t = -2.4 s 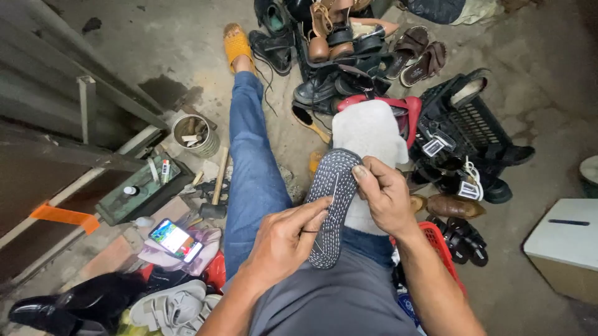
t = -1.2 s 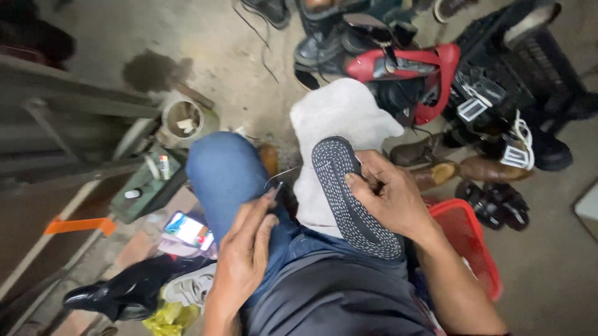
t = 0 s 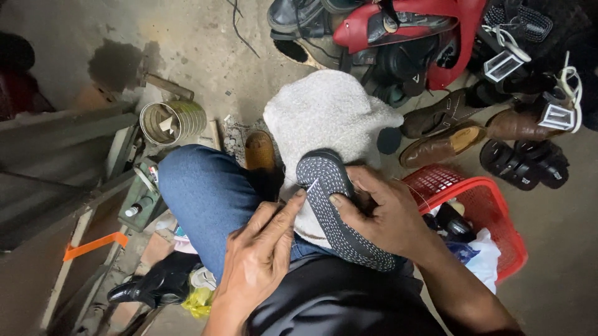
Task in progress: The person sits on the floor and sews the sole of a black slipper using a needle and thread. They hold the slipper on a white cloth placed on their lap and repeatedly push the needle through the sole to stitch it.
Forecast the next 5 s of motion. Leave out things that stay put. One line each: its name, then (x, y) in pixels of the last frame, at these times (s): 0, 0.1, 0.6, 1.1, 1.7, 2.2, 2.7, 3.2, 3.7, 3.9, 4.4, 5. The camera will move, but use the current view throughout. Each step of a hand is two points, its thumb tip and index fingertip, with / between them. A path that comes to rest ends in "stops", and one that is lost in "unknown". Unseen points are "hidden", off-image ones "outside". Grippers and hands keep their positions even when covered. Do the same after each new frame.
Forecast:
black slipper sole with white stitching: (340, 215) (340, 216) (345, 226) (333, 222) (303, 238) (289, 236) (296, 233) (297, 236) (294, 239) (298, 239) (290, 228) (305, 215)
sewing awl with white thread: (304, 191) (305, 192) (313, 200) (303, 191) (263, 192) (252, 190) (268, 183) (267, 186) (264, 190) (265, 191) (244, 198) (244, 200)
left hand: (291, 224)/(302, 194) (290, 227)/(303, 197) (288, 235)/(309, 201) (280, 214)/(304, 188) (252, 207)/(269, 197) (242, 198)/(256, 194) (260, 186)/(276, 187) (262, 186)/(274, 189) (265, 192)/(271, 190) (267, 196)/(260, 201) (266, 205)/(232, 210) (257, 201)/(247, 179)
right hand: (339, 204)/(335, 177) (336, 204)/(335, 178) (342, 217)/(350, 191) (319, 214)/(326, 189) (350, 141)/(350, 123) (299, 210)/(298, 214) (291, 199)/(282, 192) (297, 177)/(287, 168) (304, 185)/(274, 162) (297, 188)/(266, 168) (311, 222)/(304, 207) (321, 233)/(308, 174)

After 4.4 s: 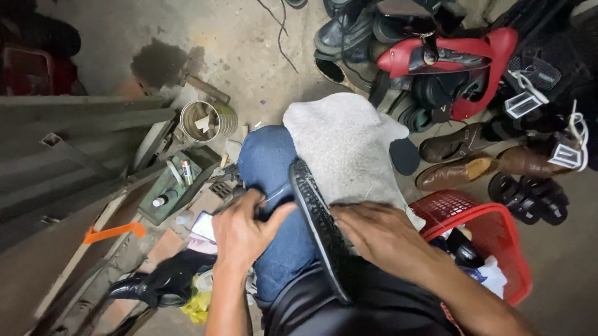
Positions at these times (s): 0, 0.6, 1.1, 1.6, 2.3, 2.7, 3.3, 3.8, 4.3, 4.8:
black slipper sole with white stitching: (320, 230) (334, 219) (331, 219) (333, 226) (348, 221) (353, 211) (355, 208) (355, 207) (355, 208) (362, 208)
sewing awl with white thread: (273, 196) (277, 197) (274, 200) (267, 202) (285, 198) (289, 193) (297, 194) (298, 181) (281, 177) (298, 195)
left hand: (294, 205)/(260, 206) (289, 200)/(282, 178) (274, 208)/(271, 205) (273, 209)/(271, 182) (285, 197)/(286, 181) (282, 198)/(286, 167) (296, 201)/(294, 207) (307, 181)/(307, 143) (287, 174)/(274, 178) (301, 192)/(300, 170)
right hand: (341, 226)/(335, 211) (347, 238)/(342, 180) (333, 237)/(326, 186) (389, 240)/(405, 256) (370, 263)/(363, 219) (384, 240)/(367, 202) (387, 225)/(370, 200) (388, 229)/(370, 201) (383, 231)/(367, 203) (396, 239)/(388, 207)

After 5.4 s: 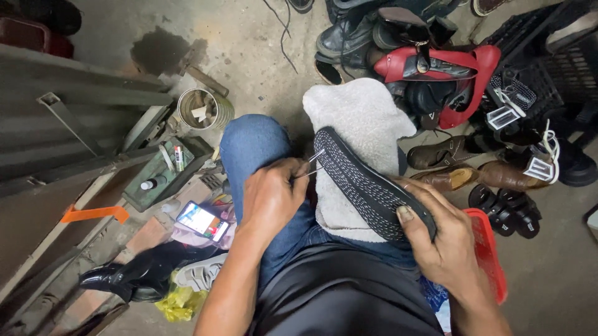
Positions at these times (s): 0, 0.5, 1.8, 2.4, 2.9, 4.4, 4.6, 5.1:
black slipper sole with white stitching: (369, 189) (366, 191) (372, 191) (379, 185) (379, 188) (376, 192) (374, 194) (380, 193)
sewing awl with white thread: (306, 174) (307, 165) (302, 161) (306, 158) (313, 166) stops
left hand: (301, 177)/(303, 174) (302, 168)/(302, 158) (305, 170)/(306, 167) (312, 156)/(315, 148) (315, 165)/(306, 167) (311, 164)/(302, 173) (306, 176)/(305, 164) (319, 169)/(318, 164)
right hand: (406, 212)/(396, 185) (397, 222)/(395, 190) (404, 219)/(401, 191) (425, 206)/(413, 181) (422, 210)/(411, 185) (409, 222)/(410, 192) (407, 220)/(408, 194) (420, 219)/(415, 194)

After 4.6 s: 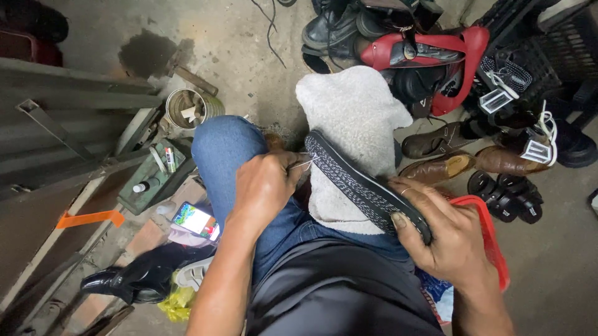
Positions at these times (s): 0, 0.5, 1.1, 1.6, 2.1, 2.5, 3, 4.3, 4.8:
black slipper sole with white stitching: (364, 189) (371, 187) (304, 221) (298, 221) (311, 215) (329, 219) (403, 172) (408, 181) (374, 219)
sewing awl with white thread: (298, 164) (298, 164) (183, 219) (257, 184) (285, 179) (298, 182) (287, 177) (318, 183) (319, 179)
left hand: (296, 174)/(295, 162) (308, 167)/(307, 161) (193, 217)/(193, 215) (264, 192)/(261, 169) (288, 182)/(286, 177) (299, 183)/(292, 172) (295, 188)/(293, 164) (303, 211)/(314, 185) (302, 197)/(319, 174)
right hand: (398, 214)/(398, 186) (410, 212)/(405, 187) (345, 265)/(345, 198) (463, 196)/(462, 229) (334, 299)/(353, 202) (350, 297)/(350, 239) (390, 190)/(389, 175) (390, 197)/(377, 203) (351, 225)/(356, 206)

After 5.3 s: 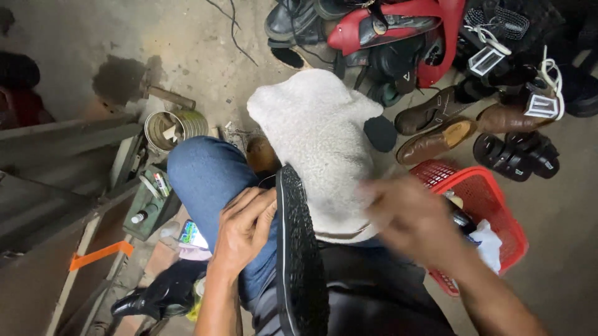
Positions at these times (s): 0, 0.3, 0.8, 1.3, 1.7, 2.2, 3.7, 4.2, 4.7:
black slipper sole with white stitching: (299, 252) (308, 253) (297, 255) (307, 249) (308, 246) (296, 233) (308, 207) (339, 192) (327, 194)
sewing awl with white thread: (275, 193) (280, 193) (265, 201) (281, 193) (283, 190) (262, 192) (270, 208) (271, 181) (241, 206)
left hand: (279, 203)/(282, 192) (283, 206)/(288, 194) (268, 203)/(279, 200) (274, 196)/(289, 197) (272, 193)/(284, 196) (266, 194)/(256, 200) (275, 203)/(271, 217) (274, 181)/(269, 173) (257, 202)/(259, 202)
right hand: (372, 215)/(380, 218) (344, 205)/(339, 180) (352, 186)/(342, 163) (345, 226)/(333, 232) (318, 195)/(300, 176) (306, 193)/(261, 175) (331, 240)/(322, 202) (380, 219)/(363, 170) (363, 224)/(356, 159)

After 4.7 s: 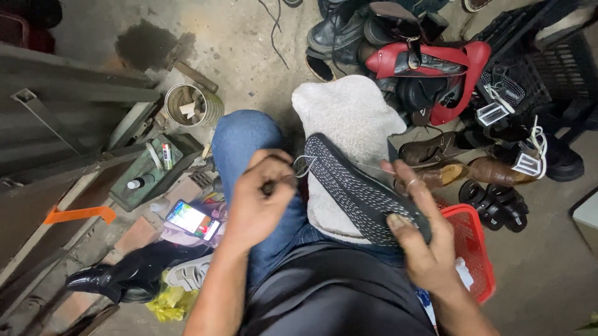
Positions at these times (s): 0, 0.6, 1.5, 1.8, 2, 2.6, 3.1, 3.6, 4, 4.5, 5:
black slipper sole with white stitching: (364, 190) (307, 209) (316, 206) (324, 207) (335, 205) (360, 191) (401, 182) (402, 183) (402, 184) (388, 199) (339, 226)
sewing awl with white thread: (273, 185) (225, 187) (288, 187) (294, 192) (299, 190) (309, 193) (298, 164) (328, 183) (330, 183) (324, 181) (317, 182)
left hand: (289, 185)/(292, 185) (232, 189)/(235, 189) (292, 192)/(298, 178) (300, 196)/(302, 179) (303, 196)/(304, 180) (317, 192)/(320, 182) (289, 199)/(290, 166) (313, 210)/(324, 186) (312, 210)/(323, 187) (299, 204)/(320, 182) (300, 196)/(317, 179)
right hand: (392, 225)/(396, 165) (502, 139)/(490, 127) (380, 225)/(384, 245) (353, 279)/(354, 189) (357, 290)/(365, 196) (352, 214)/(354, 203) (428, 198)/(430, 183) (425, 199)/(431, 188) (424, 198)/(430, 186) (378, 221)/(379, 214) (339, 249)/(343, 196)

